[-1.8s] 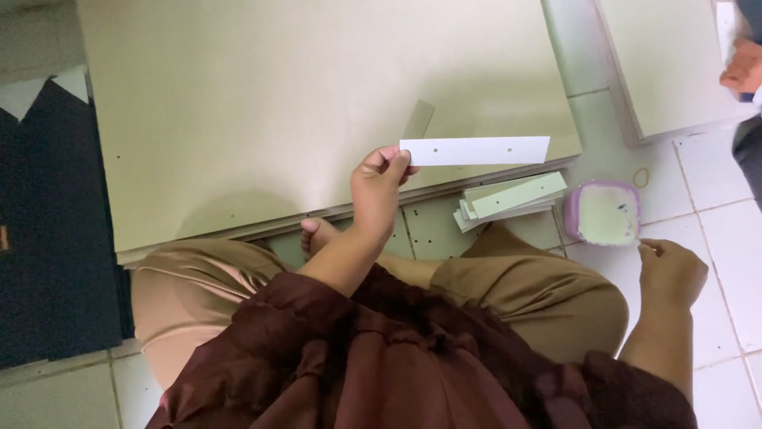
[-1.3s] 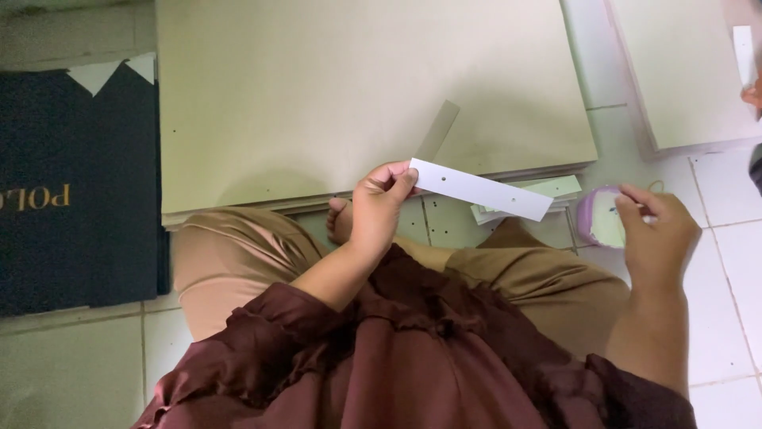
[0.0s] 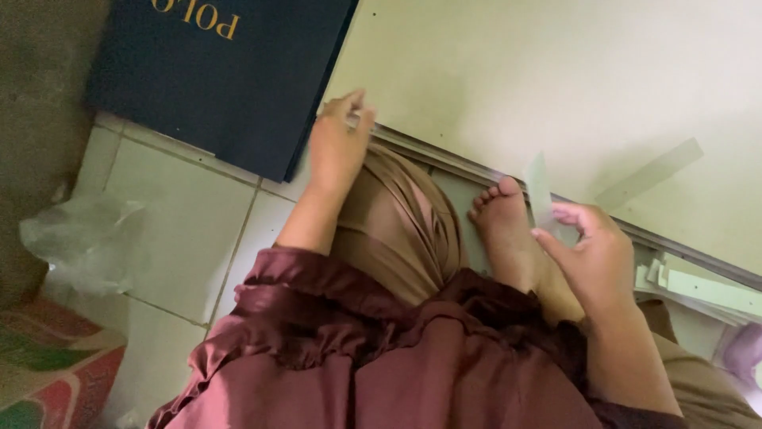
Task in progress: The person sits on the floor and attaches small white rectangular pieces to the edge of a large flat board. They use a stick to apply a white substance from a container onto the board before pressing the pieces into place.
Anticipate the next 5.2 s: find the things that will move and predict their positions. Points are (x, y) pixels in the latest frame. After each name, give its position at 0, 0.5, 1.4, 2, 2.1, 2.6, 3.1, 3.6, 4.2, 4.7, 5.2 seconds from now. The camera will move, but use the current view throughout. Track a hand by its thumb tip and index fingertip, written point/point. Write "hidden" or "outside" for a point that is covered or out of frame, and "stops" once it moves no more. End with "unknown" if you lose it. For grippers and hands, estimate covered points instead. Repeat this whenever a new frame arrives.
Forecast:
white cardboard strip with two holes: (543, 205) (497, 153) (446, 97) (411, 93) (410, 85) (413, 86) (469, 100) (473, 103) (479, 112) (475, 104) (473, 71)
large beige paperboard sheet: (571, 101) (573, 116) (576, 108) (572, 94) (571, 92) (581, 72) (578, 92) (565, 106) (571, 106) (566, 108) (561, 103)
left hand: (369, 110)/(362, 91) (360, 101)/(344, 92) (395, 90)/(408, 90) (399, 98)/(406, 101) (403, 88)/(386, 106) (397, 86)/(408, 98) (392, 99)/(387, 108) (419, 114)/(399, 113) (426, 103)/(420, 111) (419, 100)/(411, 110) (409, 95)/(411, 104)
right hand: (537, 233)/(554, 210) (497, 186)/(517, 163) (444, 134)/(466, 86) (431, 78)/(419, 49) (451, 43)/(406, 26) (435, 52)/(401, 54) (486, 133)/(491, 90) (473, 142)/(490, 119) (476, 154)/(496, 130) (477, 149)/(494, 125) (472, 126)/(486, 103)

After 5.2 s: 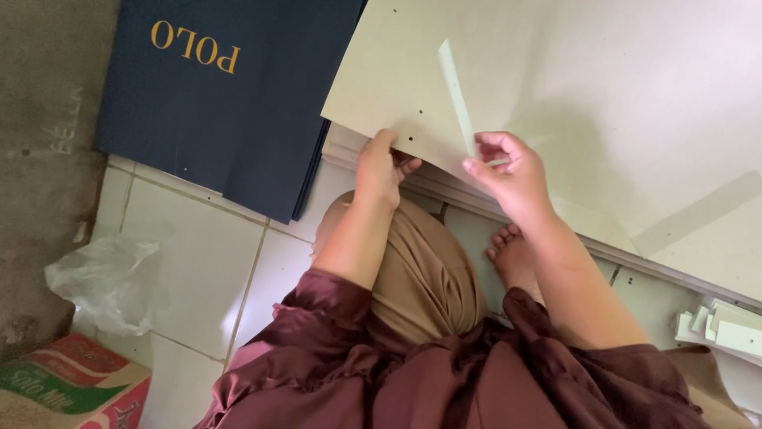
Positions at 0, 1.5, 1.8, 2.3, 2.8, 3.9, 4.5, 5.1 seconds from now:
white cardboard strip with two holes: (460, 105) (425, 160) stops
large beige paperboard sheet: (566, 107) (528, 112) (525, 113) (524, 116) (519, 112) (513, 111) (517, 115) (526, 120)
left hand: (393, 135)/(398, 139) (363, 141)/(361, 155) (374, 144)/(357, 155) (377, 148)/(356, 154) (364, 137)/(359, 149) (361, 128)/(361, 149) (386, 137)/(360, 142) (386, 137)/(359, 142)
right hand: (466, 165)/(479, 136) (456, 185)/(455, 159) (456, 186)/(454, 158) (454, 185)/(455, 160) (459, 184)/(462, 160) (457, 186)/(458, 162) (457, 187)/(458, 162) (465, 180)/(464, 170)

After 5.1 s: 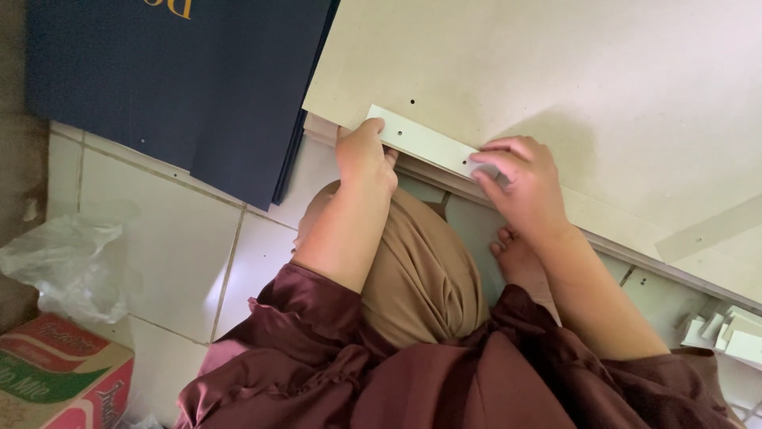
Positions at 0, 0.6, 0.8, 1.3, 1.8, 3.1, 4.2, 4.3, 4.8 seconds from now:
large beige paperboard sheet: (554, 105) (554, 105) (553, 105) (558, 105) (568, 112) (543, 114) stops
left hand: (380, 116)/(347, 116) (379, 117)/(345, 115) (381, 115)/(345, 116) (380, 120)/(347, 120) (386, 123)/(358, 119) (371, 118)/(362, 124) (380, 123)/(369, 130) (378, 124)/(370, 130) (373, 130)/(371, 125)
right hand: (471, 171)/(472, 160) (480, 162)/(481, 148) (480, 161)/(479, 148) (476, 161)/(477, 162) (451, 190)/(448, 156) (436, 192)/(426, 149) (432, 188)/(434, 148) (453, 169)/(456, 134) (467, 150)/(462, 137)

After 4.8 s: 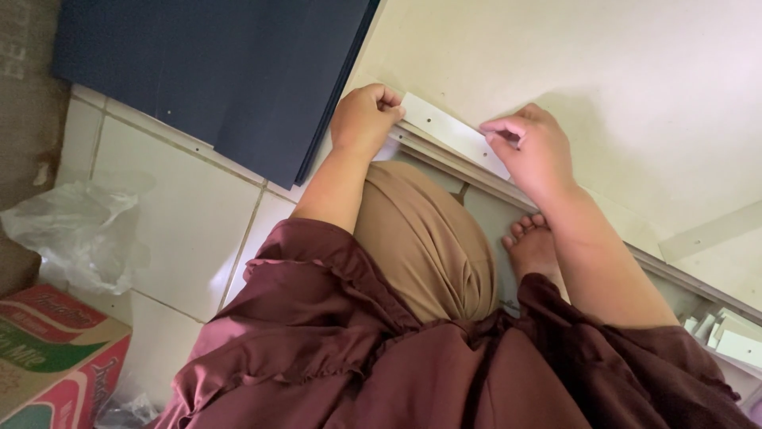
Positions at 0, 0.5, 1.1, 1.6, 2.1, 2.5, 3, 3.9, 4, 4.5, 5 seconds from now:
left hand: (401, 116)/(399, 111) (397, 117)/(399, 112) (392, 117)/(399, 110) (391, 118)/(398, 110) (388, 118)/(398, 111) (387, 119)/(390, 107) (429, 120)/(395, 100) stops
right hand: (489, 141)/(486, 129) (486, 145)/(488, 140) (487, 137)/(481, 137) (486, 139)/(482, 139) (485, 138)/(483, 139) (485, 138)/(484, 138) (484, 139)/(485, 138) (498, 150)/(499, 151) (499, 150)/(501, 151) (497, 153)/(501, 151) (501, 150)/(488, 153)

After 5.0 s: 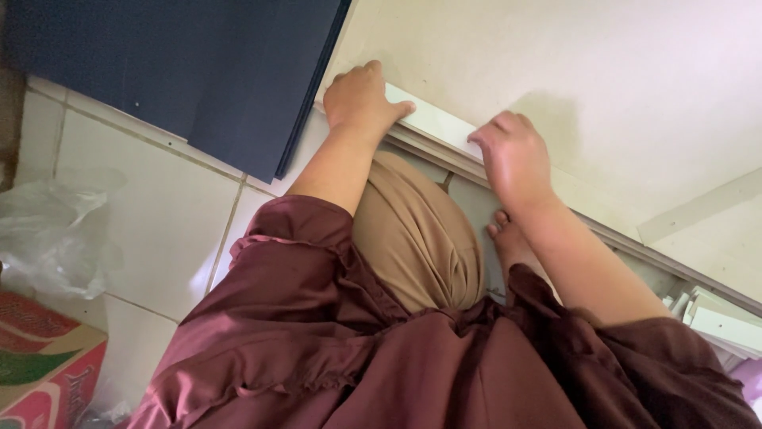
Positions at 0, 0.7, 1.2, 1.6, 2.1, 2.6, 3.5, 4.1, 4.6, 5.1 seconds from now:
gray-backed cardboard strip with two holes: (700, 210) (700, 210) (700, 210) (700, 210) (700, 210) (700, 210) (700, 210) (700, 210) (645, 187) (635, 178)
left hand: (412, 107)/(377, 85) (407, 100)/(383, 90) (409, 101)/(381, 82) (410, 102)/(380, 80) (419, 111)/(381, 78) (421, 111)/(380, 77) (491, 120)/(466, 105) (655, 246)/(670, 205) (640, 236)/(653, 213) (631, 232)/(623, 207)
right hand: (485, 138)/(473, 141) (492, 155)/(480, 146) (417, 147)/(411, 103) (461, 160)/(462, 122) (424, 161)/(429, 116) (436, 164)/(440, 123) (696, 310)/(709, 294) outside outside outside

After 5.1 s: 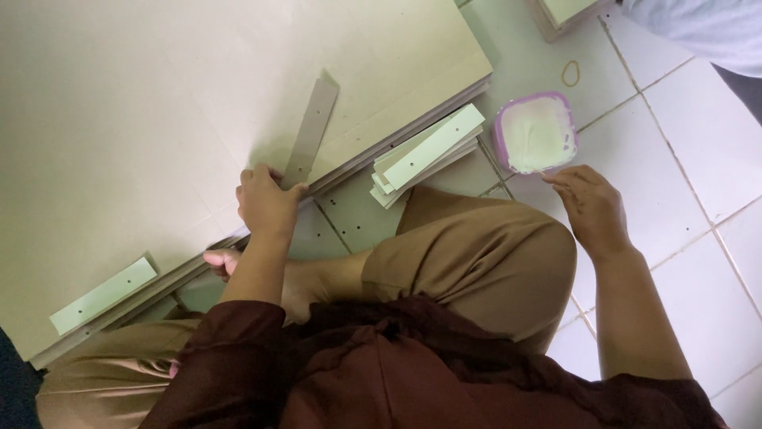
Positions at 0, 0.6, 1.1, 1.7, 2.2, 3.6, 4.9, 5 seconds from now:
gray-backed cardboard strip with two holes: (310, 133) (312, 132) (312, 134) (309, 131) (292, 136) (346, 134) stops
thin glue applicator stick: (538, 168) (585, 167) (591, 168) (592, 174) (583, 190) (285, 157) (277, 180) (289, 157)
left hand: (305, 184)/(279, 181) (304, 186)/(280, 181) (303, 188)/(279, 183) (289, 183)/(281, 180) (263, 187)/(260, 172) (287, 183)/(285, 175) stops
right hand: (554, 185)/(545, 177) (614, 172)/(604, 163) (625, 180)/(619, 170) (617, 190)/(608, 186) (606, 201)/(601, 200) (370, 160)/(370, 154) (365, 180)/(363, 175) (373, 157)/(372, 154)

